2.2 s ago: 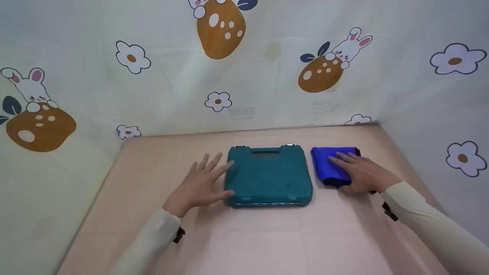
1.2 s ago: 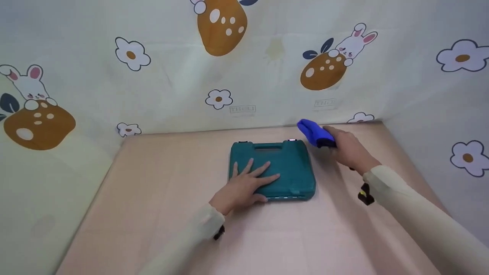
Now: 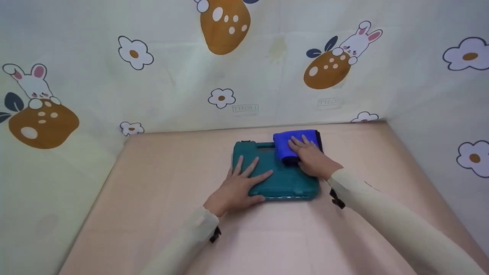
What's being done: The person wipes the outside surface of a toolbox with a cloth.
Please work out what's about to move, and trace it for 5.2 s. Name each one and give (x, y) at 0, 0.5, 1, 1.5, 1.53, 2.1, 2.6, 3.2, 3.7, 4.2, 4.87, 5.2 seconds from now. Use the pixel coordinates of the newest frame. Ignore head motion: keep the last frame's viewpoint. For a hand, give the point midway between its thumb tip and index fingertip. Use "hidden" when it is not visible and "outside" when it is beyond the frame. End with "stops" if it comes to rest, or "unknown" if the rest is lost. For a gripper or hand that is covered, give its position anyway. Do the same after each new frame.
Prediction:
blue cloth with black trim: (297, 146) (296, 145) (272, 144) (259, 144) (256, 144) (251, 147) (255, 148) (278, 143) (274, 144) (256, 148) (247, 162) (253, 164)
right hand: (288, 154) (287, 153) (261, 153) (248, 153) (247, 154) (242, 159) (249, 159) (277, 148) (268, 151) (249, 157) (244, 176) (249, 177)

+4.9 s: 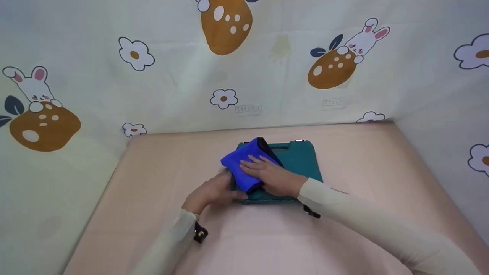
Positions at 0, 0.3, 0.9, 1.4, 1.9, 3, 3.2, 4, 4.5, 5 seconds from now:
blue cloth with black trim: (250, 164) (256, 166) (264, 162) (280, 154) (289, 150) (294, 147) (294, 147) (295, 147) stops
right hand: (246, 178) (252, 179) (261, 174) (277, 164) (286, 159) (290, 155) (290, 155) (292, 157) (294, 160) (294, 161)

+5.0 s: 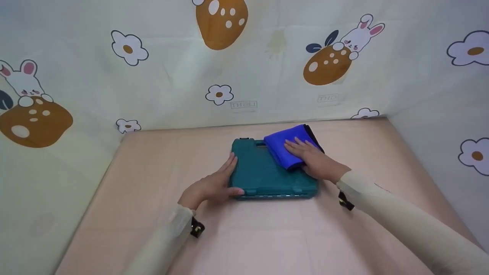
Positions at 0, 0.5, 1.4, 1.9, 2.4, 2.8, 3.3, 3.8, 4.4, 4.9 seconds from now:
blue cloth with black trim: (293, 147) (293, 149) (295, 152) (295, 154) (295, 157) (295, 160) (293, 162) (291, 164) (289, 165) (282, 166)
right hand: (290, 157) (290, 159) (290, 163) (291, 166) (291, 169) (291, 172) (290, 174) (289, 177) (286, 179) (279, 181)

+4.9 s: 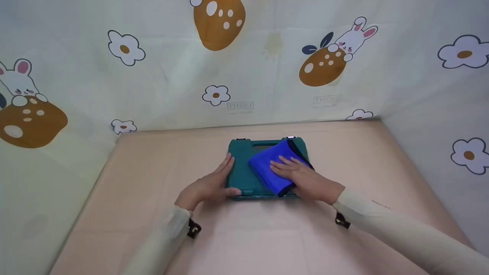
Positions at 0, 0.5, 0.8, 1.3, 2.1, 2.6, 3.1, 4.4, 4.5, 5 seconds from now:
blue cloth with black trim: (279, 167) (266, 169) (260, 170) (249, 174) (247, 175) (253, 178) (267, 178) (287, 144) (287, 142) (284, 138)
left hand: (236, 175) (236, 176) (234, 174) (232, 172) (232, 172) (233, 175) (234, 175) (241, 179) (247, 181) (258, 180)
right hand: (276, 181) (262, 182) (254, 183) (240, 186) (238, 187) (253, 189) (273, 188) (289, 152) (289, 148) (290, 142)

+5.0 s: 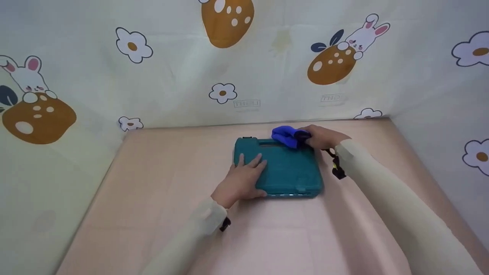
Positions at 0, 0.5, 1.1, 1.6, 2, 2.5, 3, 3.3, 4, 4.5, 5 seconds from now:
blue cloth with black trim: (291, 137) (289, 134) (279, 134) (256, 134) (239, 135) (254, 136) (286, 132) (296, 130) (307, 134) (314, 142) (319, 158)
right hand: (297, 141) (298, 140) (285, 138) (262, 140) (245, 140) (261, 141) (297, 138) (305, 139) (314, 152) (315, 163) (320, 183)

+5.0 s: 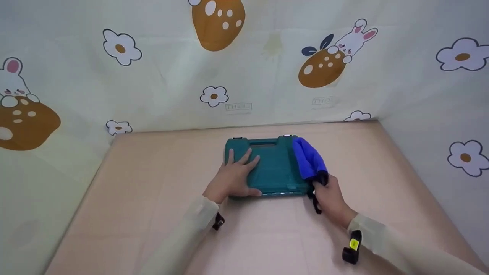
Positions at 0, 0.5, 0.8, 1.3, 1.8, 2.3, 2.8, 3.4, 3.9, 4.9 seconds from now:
blue cloth with black trim: (310, 160) (312, 158) (311, 152) (309, 143) (308, 150) (298, 160) (287, 162) (256, 143) (242, 141) (187, 146)
right hand: (311, 185) (308, 177) (308, 167) (306, 159) (304, 165) (297, 167) (285, 173) (256, 154) (237, 155) (264, 183)

